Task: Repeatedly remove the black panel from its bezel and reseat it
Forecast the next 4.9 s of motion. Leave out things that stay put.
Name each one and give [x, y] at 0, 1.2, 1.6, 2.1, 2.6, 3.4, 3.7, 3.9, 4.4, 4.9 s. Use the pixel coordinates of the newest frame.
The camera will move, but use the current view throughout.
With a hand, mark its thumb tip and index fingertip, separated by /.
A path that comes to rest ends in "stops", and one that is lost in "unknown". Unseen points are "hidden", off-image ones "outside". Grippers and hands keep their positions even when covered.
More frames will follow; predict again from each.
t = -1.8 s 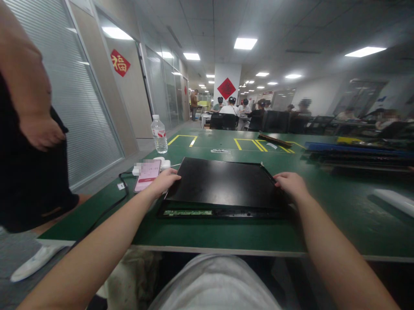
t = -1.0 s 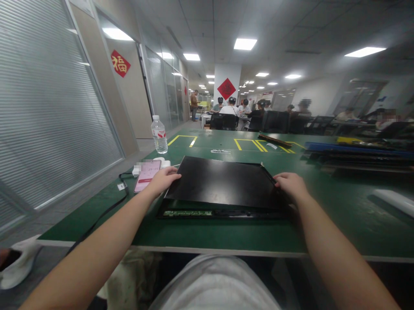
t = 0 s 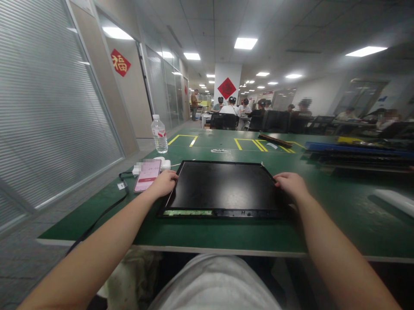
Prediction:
left hand: [176, 185]/[182, 185] [184, 191]/[187, 177] [182, 207]/[194, 185] [181, 208]/[196, 187] [183, 206]/[196, 187] [173, 184]/[185, 179] [173, 185]/[184, 180] [173, 186]/[185, 177] [174, 185]/[184, 173] [175, 185]/[185, 173]

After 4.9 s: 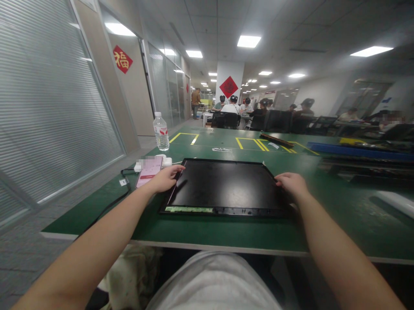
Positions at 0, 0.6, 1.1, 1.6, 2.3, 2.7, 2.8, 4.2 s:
black display panel: [226, 183] [225, 183] [227, 180] [226, 178] [225, 178] [226, 177] [225, 177] [228, 172]
left hand: [176, 183]/[186, 171] [178, 179]/[184, 173] [184, 174]/[185, 162] [183, 171]/[181, 160] [188, 173]/[188, 168] [185, 172]/[189, 164] [185, 171]/[188, 164] [187, 171]/[190, 154]

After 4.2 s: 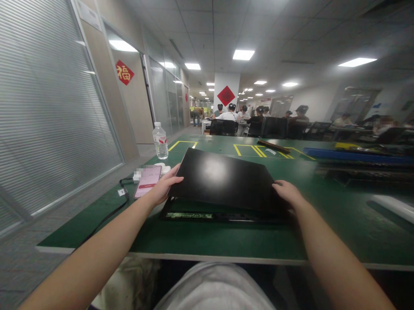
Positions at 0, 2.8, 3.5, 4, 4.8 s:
black display panel: [226, 179] [292, 173] stops
left hand: [186, 180]/[188, 162] [179, 192]/[187, 187] stops
right hand: [273, 184]/[273, 184] [299, 180]/[305, 178] [296, 184]/[300, 178] stops

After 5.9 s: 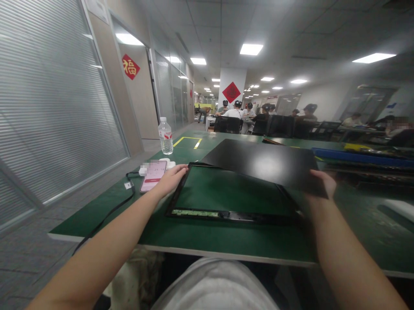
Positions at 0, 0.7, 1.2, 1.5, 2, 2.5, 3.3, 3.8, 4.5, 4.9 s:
black display panel: hidden [241, 171] [227, 170] [224, 169] [230, 168] [234, 171] [234, 177] stops
left hand: [188, 170]/[190, 168] [189, 171]/[190, 168] [180, 166]/[182, 161] [178, 164]/[181, 158] [183, 167]/[183, 157] [190, 176]/[186, 166] [193, 181]/[187, 169] [194, 185]/[193, 168] stops

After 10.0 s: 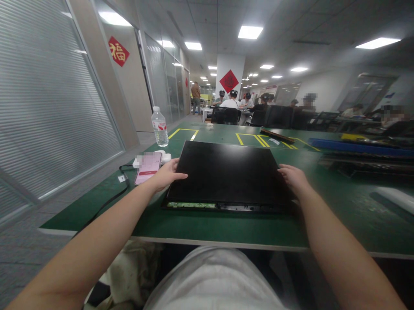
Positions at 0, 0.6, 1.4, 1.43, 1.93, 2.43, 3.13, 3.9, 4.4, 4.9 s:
left hand: [191, 178]/[189, 161] [185, 170]/[183, 161] [190, 175]/[188, 168] stops
right hand: [277, 171]/[278, 167] [277, 170]/[278, 169] [277, 173]/[278, 169] [277, 173]/[278, 169] [279, 173]/[278, 169] [279, 174]/[277, 172] [278, 174]/[275, 174] [282, 172]/[280, 172] [279, 180]/[275, 180] [280, 184]/[274, 181]

